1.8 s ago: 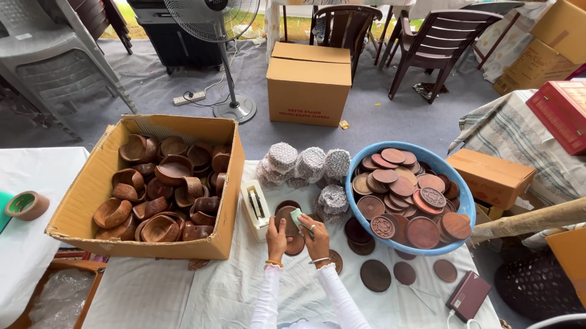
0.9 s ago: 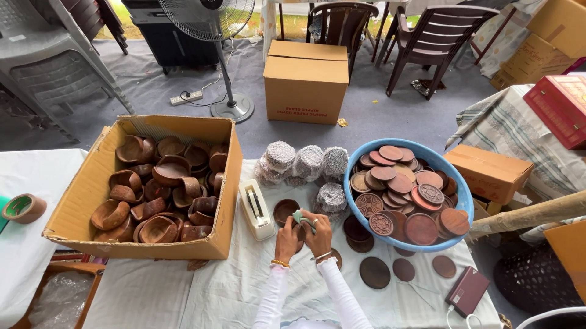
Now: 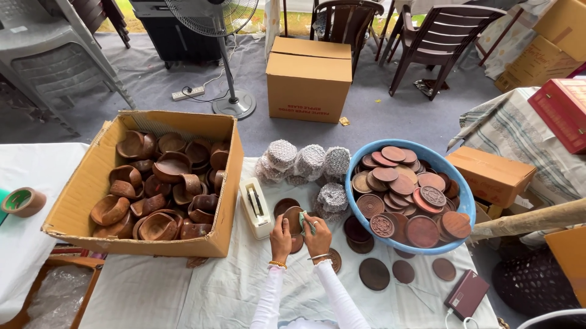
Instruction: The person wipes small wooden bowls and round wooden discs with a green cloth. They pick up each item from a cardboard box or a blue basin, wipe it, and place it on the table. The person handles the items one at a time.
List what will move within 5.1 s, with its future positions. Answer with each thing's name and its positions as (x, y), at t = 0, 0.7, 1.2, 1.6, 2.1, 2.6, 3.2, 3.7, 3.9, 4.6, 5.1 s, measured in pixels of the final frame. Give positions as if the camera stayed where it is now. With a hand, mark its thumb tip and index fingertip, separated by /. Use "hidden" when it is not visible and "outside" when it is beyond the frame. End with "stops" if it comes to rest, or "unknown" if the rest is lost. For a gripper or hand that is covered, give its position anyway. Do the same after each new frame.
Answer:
green cloth: (304, 219) (303, 220) (302, 216) (309, 218) (309, 219) (314, 216) (299, 234) (314, 226) (312, 228) (305, 231) (306, 220)
round brown wooden disc: (292, 220) (291, 218) (295, 223) (305, 228) (303, 226) (303, 222) (292, 210) (304, 220) (300, 224) (296, 219) (297, 228)
left hand: (285, 216)/(285, 212) (280, 214)/(282, 210) (292, 216)/(296, 211) (309, 234)/(307, 218) (305, 230)/(305, 219) (305, 226)/(302, 215) (292, 216)/(285, 209) (303, 222)/(301, 213) (300, 226)/(298, 216) (293, 217)/(285, 212) (301, 231)/(299, 219)
right hand: (303, 220)/(305, 213) (303, 227)/(299, 218) (301, 224)/(298, 215) (313, 219)/(310, 208) (312, 219)/(308, 210) (316, 211)/(316, 205) (303, 221)/(302, 219) (320, 213)/(319, 208) (313, 215)/(311, 209) (308, 220)/(308, 213) (302, 222)/(298, 212)

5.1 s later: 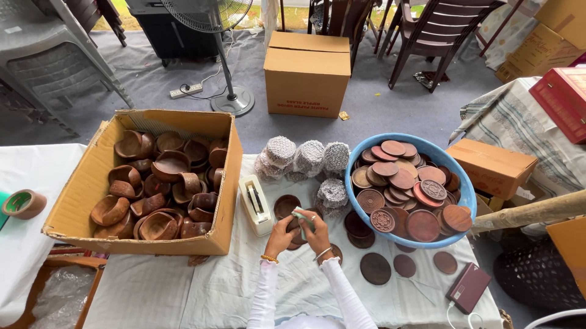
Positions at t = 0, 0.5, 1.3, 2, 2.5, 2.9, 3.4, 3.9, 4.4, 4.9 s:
round brown wooden disc: (296, 226) (294, 211) (295, 217) (295, 225) (292, 217) (295, 222) (299, 226) (296, 216) (297, 227) (293, 215)
left hand: (299, 228)/(298, 217) (293, 211)/(290, 207) (295, 215)/(295, 211) (299, 225)/(297, 216) (294, 218)/(292, 213) (298, 222)/(293, 213) (301, 224)/(302, 218) (292, 216)/(291, 213) (301, 227)/(301, 224) (293, 216)/(290, 211)
right hand: (300, 219)/(297, 210) (305, 217)/(312, 203) (307, 212)/(305, 203) (308, 217)/(303, 209) (302, 218)/(304, 207) (308, 220)/(308, 208) (309, 219)/(304, 213) (305, 222)/(313, 207) (305, 217)/(302, 216) (304, 223)/(307, 209)

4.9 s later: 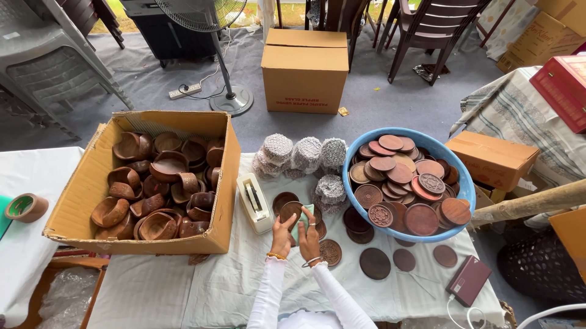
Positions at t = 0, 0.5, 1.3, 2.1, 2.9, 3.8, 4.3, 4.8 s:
green cloth: (305, 217) (307, 217) (308, 222) (314, 219) (299, 229) (297, 231) (299, 228) (307, 221)
round brown wooden disc: (291, 214) (296, 225) (296, 222) (293, 215) (297, 219) (303, 220) (304, 219) (301, 224)
left hand: (292, 214)/(288, 210) (296, 221)/(299, 216) (295, 219)/(299, 217) (281, 215)/(293, 214) (287, 220)/(297, 220) stops
right hand: (302, 221)/(304, 207) (308, 218)/(302, 213) (308, 215)/(304, 212) (312, 218)/(313, 208) (303, 230)/(303, 221) (301, 228)/(299, 221) (303, 223)/(302, 216) (307, 220)/(307, 213)

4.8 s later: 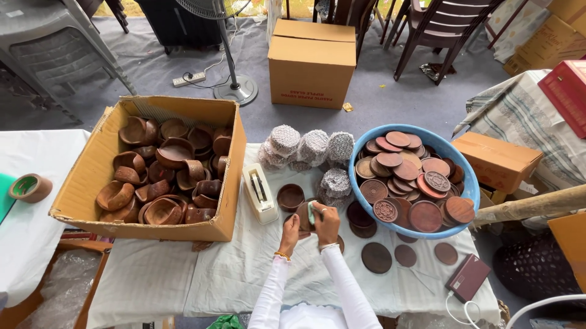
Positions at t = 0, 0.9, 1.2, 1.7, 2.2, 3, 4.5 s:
green cloth: (311, 213) (298, 216) (300, 209) (296, 208) (299, 210) (318, 210) (298, 216)
left hand: (295, 214)/(304, 214) (290, 209)/(312, 209) (280, 209)/(305, 204) (289, 213)/(297, 209) (281, 212)/(304, 211) stops
right hand: (312, 212)/(312, 205) (304, 217)/(303, 209) (303, 215)/(301, 206) (286, 227)/(286, 210) (297, 215)/(299, 205) (313, 211)/(324, 200) (291, 225)/(301, 209)

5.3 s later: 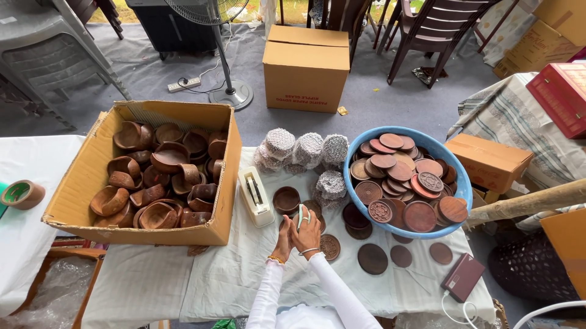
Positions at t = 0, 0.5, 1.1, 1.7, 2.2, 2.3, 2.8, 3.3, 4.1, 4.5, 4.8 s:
green cloth: (300, 216) (289, 219) (298, 218) (290, 211) (282, 215) (284, 215) (301, 211) (306, 217) (303, 210) (302, 223) (298, 222)
left hand: (284, 214)/(298, 217) (271, 214)/(293, 207) (271, 214)/(294, 205) (272, 214)/(297, 207) (267, 214)/(291, 208) (270, 213)/(292, 208) (292, 216)/(303, 217) (290, 215)/(295, 210) (300, 221)/(300, 212) (290, 216)/(285, 210) (299, 226)/(301, 225)
right hand: (289, 221)/(304, 205) (283, 230)/(294, 210) (292, 230)/(302, 208) (286, 224)/(293, 202) (283, 230)/(285, 210) (283, 226)/(282, 208) (296, 216)/(301, 203) (295, 220)/(313, 206) (307, 210)/(302, 203) (303, 221)/(311, 204) (308, 222)/(299, 211)

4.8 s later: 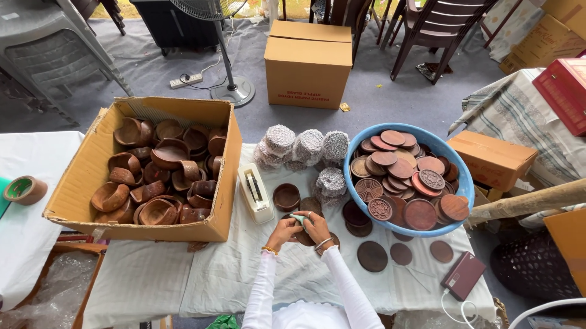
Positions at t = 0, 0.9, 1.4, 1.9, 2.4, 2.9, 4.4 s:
green cloth: (299, 219) (307, 219) (306, 219) (298, 230) (318, 252) (320, 255) (314, 231)
round brown wooden disc: (295, 223) (298, 225) (297, 223) (293, 208) (284, 197) stops
left hand: (300, 223)/(302, 222) (299, 224)/(300, 218) (299, 221)/(302, 219) (293, 212)/(290, 203) (285, 205)/(287, 194) (291, 207)/(289, 197) (282, 223)/(284, 212)
right hand: (308, 219)/(299, 209) (308, 220)/(302, 208) (308, 220)/(301, 208) (298, 225)/(302, 215) (316, 248)/(313, 238) (318, 250)/(315, 241) (313, 229)/(315, 219)

